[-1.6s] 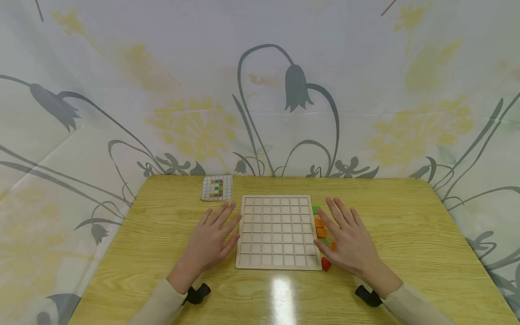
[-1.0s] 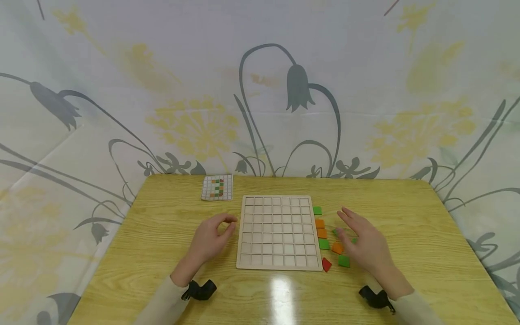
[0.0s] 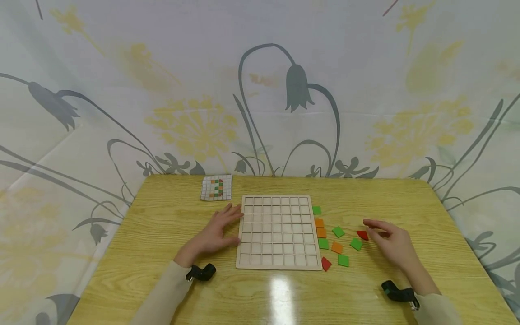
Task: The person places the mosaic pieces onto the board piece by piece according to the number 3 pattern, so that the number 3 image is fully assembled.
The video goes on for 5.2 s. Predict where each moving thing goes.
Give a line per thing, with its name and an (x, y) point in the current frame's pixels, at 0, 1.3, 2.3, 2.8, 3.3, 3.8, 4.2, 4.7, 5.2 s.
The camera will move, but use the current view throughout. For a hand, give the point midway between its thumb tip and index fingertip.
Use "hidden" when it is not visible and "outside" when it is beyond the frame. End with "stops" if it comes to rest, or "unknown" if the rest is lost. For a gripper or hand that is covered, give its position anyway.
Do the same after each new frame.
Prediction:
red quarter-circle mosaic piece: (362, 235) (361, 234) (366, 236) (351, 225) (331, 218) (310, 210) (298, 204) (288, 207) (286, 209)
right hand: (366, 224) (361, 235) (361, 231) (347, 224) (327, 218) (307, 212) (295, 205) (286, 207) (286, 206)

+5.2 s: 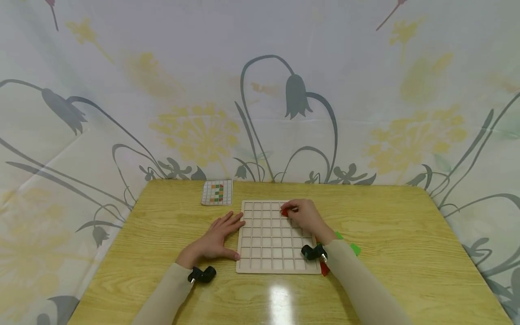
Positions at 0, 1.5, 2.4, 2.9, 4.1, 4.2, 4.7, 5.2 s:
right hand: (285, 210) (285, 212) (298, 210) (320, 209) (318, 214) stops

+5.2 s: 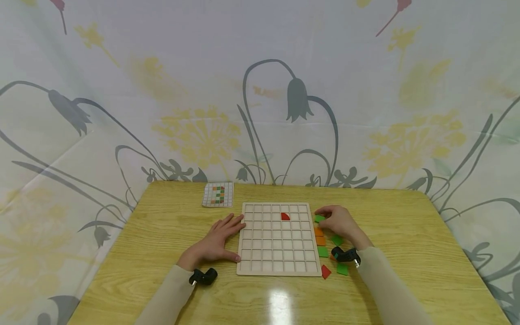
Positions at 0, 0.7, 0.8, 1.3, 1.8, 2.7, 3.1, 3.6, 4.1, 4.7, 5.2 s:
green square mosaic piece: (319, 218) (322, 217) (322, 217) (315, 216) (302, 217) (279, 216) (275, 216) stops
right hand: (318, 219) (322, 218) (322, 218) (316, 216) (302, 217) (281, 215) (277, 215) (275, 215) (275, 215) (275, 215) (278, 212)

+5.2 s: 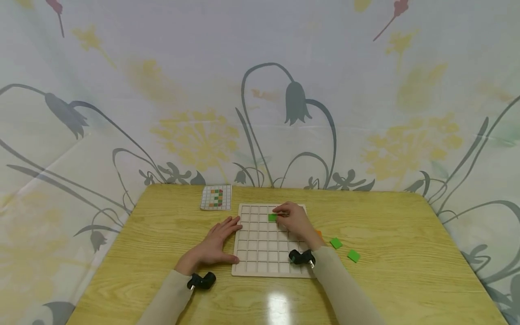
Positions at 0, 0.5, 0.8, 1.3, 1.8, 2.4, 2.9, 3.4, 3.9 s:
right hand: (276, 215) (280, 215) (282, 214) (296, 217) (310, 224) (313, 231) (312, 233) (313, 235) (319, 233)

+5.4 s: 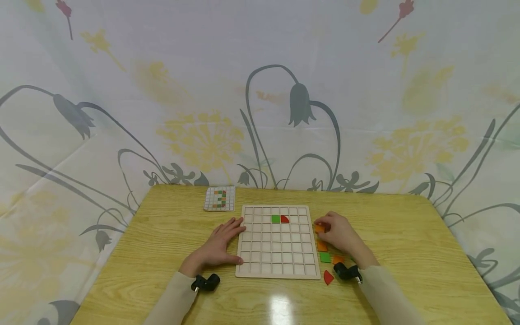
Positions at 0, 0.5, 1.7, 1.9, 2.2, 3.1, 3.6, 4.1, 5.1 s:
orange square mosaic piece: (320, 228) (310, 226) (289, 223) (285, 221) (281, 219) (268, 217) stops
right hand: (318, 229) (307, 226) (287, 222) (284, 221) (280, 218) (267, 216) stops

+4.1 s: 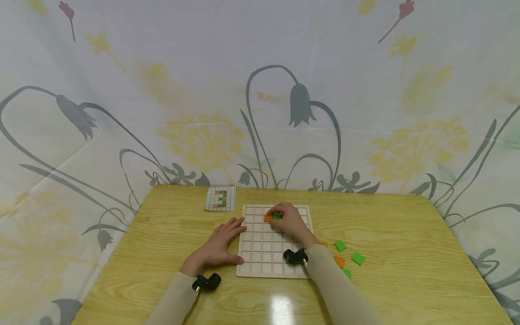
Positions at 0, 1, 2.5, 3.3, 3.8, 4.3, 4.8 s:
right hand: (270, 217) (269, 219) (292, 218) (324, 232) (336, 240) (339, 241) (339, 244)

